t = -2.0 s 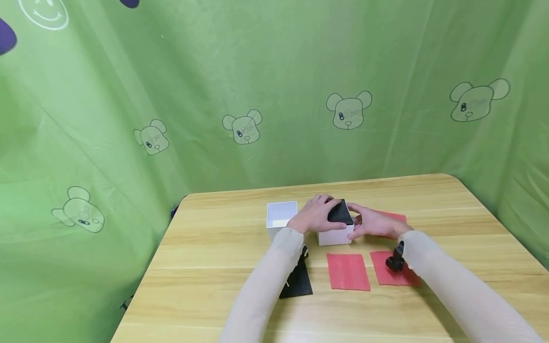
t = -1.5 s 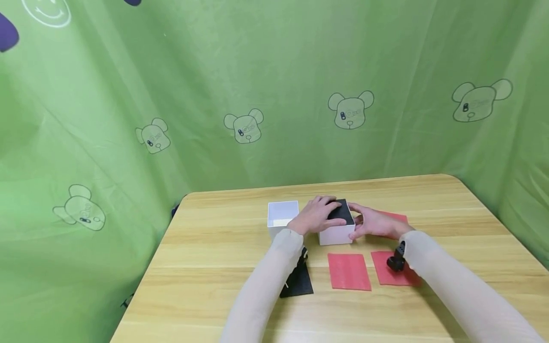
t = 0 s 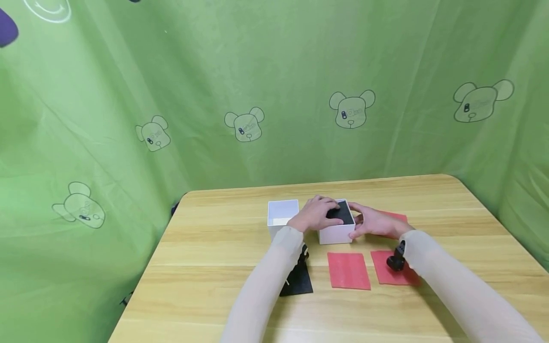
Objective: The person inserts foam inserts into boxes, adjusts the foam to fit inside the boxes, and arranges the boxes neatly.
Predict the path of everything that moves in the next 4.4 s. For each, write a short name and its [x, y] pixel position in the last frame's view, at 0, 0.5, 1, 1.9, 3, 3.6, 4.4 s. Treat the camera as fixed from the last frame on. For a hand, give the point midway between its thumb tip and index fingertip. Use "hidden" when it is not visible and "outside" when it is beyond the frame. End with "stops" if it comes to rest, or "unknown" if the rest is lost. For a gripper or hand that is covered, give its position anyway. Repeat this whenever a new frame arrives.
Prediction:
left hand: [354, 213] [348, 214] [341, 213] [341, 214] [310, 233] [306, 265] [310, 274]

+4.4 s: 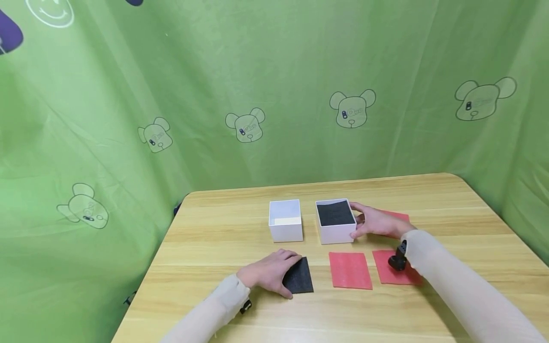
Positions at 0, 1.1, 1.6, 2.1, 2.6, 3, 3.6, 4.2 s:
black foam square: [296, 275] [297, 262] [307, 240] [318, 225] [329, 215] [333, 211] stops
left hand: [311, 274] [313, 258] [322, 238] [331, 224] [342, 214] [344, 211] [350, 210] [353, 211]

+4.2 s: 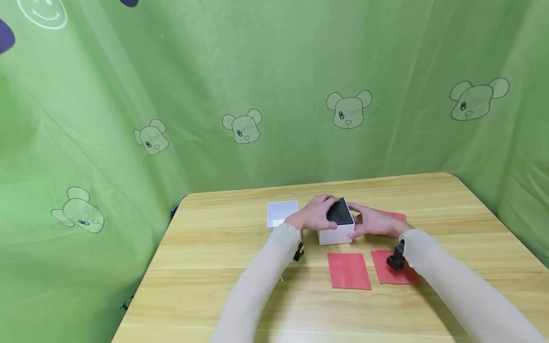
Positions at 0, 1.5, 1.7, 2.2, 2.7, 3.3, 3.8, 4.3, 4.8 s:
left hand: [351, 211] [357, 211] [356, 211] [358, 213] [355, 214] [347, 214] [341, 214] stops

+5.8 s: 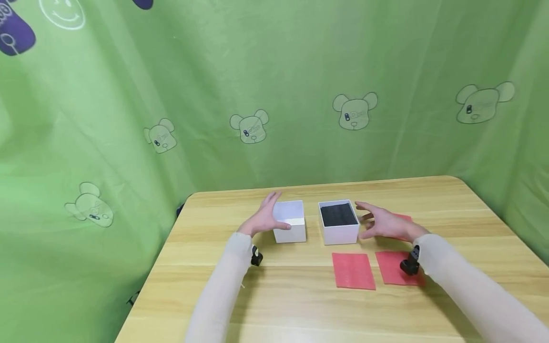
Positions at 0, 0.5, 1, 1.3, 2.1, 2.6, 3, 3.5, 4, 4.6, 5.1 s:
red foam square: [401, 220] [401, 220] [401, 220] [391, 224] [390, 226] [386, 220] [382, 217] [361, 211] [331, 210] [307, 208] [298, 207]
left hand: [300, 208] [295, 212] [294, 214] [295, 215] [293, 219] stops
right hand: [369, 218] [390, 219] [402, 222] [403, 224] [402, 225] [399, 221] [396, 217] [374, 215] [349, 213] [325, 213] [314, 215]

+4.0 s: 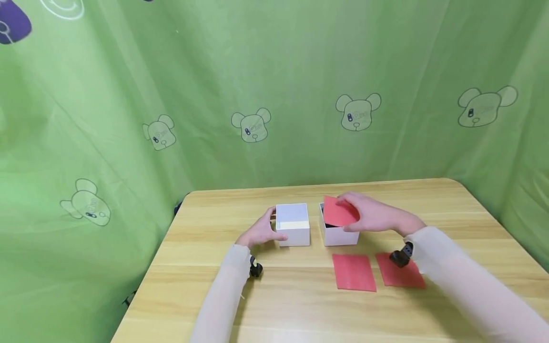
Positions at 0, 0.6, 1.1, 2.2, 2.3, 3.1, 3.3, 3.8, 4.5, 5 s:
red foam square: [341, 212] [315, 211] [304, 211] [293, 213] stops
right hand: [351, 214] [327, 214] [315, 215] [303, 217] [302, 217] [300, 217] [299, 217] [301, 218] [307, 218] [309, 217]

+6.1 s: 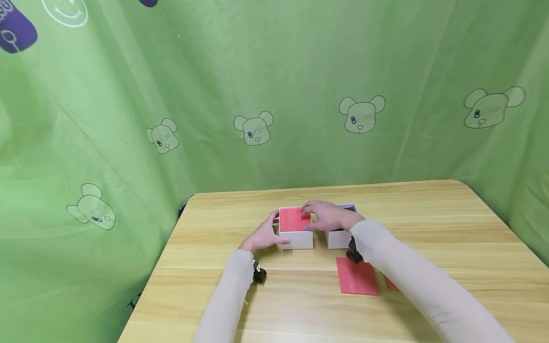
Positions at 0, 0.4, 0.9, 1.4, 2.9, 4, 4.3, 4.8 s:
right hand: [315, 223] [318, 221] [318, 221] [316, 221] [311, 218] [400, 248] [407, 267] [410, 275]

